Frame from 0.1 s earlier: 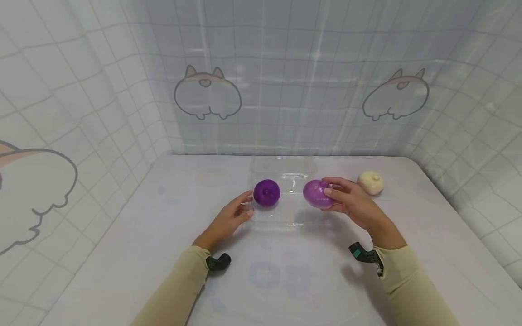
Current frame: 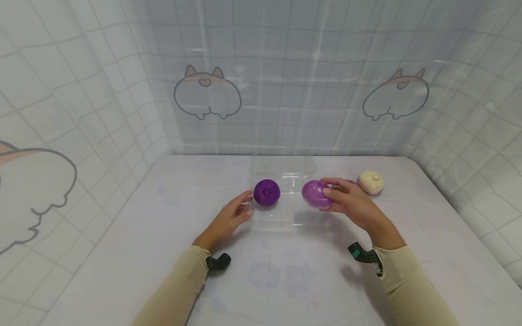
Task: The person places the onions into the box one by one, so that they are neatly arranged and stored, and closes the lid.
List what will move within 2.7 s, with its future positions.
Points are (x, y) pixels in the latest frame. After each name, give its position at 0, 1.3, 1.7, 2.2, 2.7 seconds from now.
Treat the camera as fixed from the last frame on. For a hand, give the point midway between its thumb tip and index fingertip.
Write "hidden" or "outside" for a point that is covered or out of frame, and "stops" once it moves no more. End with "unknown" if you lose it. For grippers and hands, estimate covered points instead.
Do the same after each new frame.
light purple onion: (316, 194) (293, 194) (286, 196) (280, 200) (273, 204)
right hand: (316, 188) (289, 187) (280, 189) (273, 194) (265, 200)

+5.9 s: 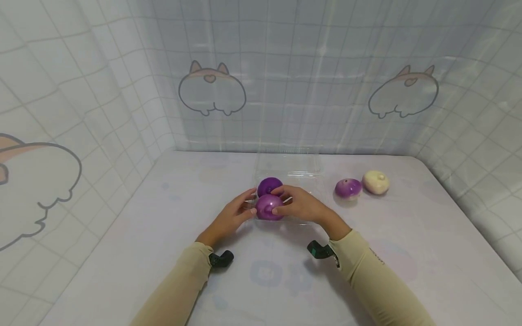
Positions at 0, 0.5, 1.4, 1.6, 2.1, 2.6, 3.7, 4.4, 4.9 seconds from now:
right hand: (264, 204) (264, 205) (279, 193) (288, 189) (320, 178) (353, 171) (367, 180) (356, 185) (351, 188)

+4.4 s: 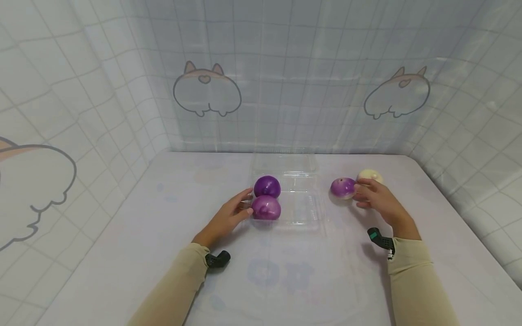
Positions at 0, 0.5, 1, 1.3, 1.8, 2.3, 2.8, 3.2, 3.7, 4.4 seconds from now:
purple and white onion: (343, 188) (343, 188) (344, 188) (344, 187) (339, 187) (336, 188) (339, 186) (339, 183) (341, 181) (338, 177)
right hand: (351, 184) (346, 186) (347, 186) (347, 184) (342, 182) (339, 183) (340, 179) (341, 175) (340, 171) (337, 166)

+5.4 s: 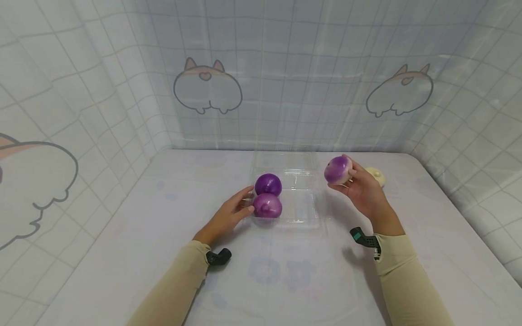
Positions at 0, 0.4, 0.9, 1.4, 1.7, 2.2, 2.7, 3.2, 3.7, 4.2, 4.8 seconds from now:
purple and white onion: (338, 170) (336, 172) (333, 175) (328, 176) (327, 176) (324, 177) (321, 180) (315, 181) (313, 183) (307, 182) (304, 185)
right hand: (338, 162) (335, 165) (329, 166) (323, 167) (321, 167) (320, 171) (317, 173) (311, 175) (308, 177) (301, 175) (296, 179)

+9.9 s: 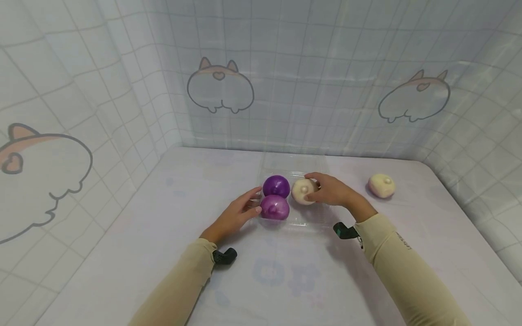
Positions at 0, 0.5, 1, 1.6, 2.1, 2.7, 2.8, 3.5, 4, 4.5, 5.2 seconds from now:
right hand: (300, 187) (298, 187) (297, 188) (299, 187) (300, 189) (306, 185) (307, 183) (321, 180) (331, 179) (353, 174) (387, 176)

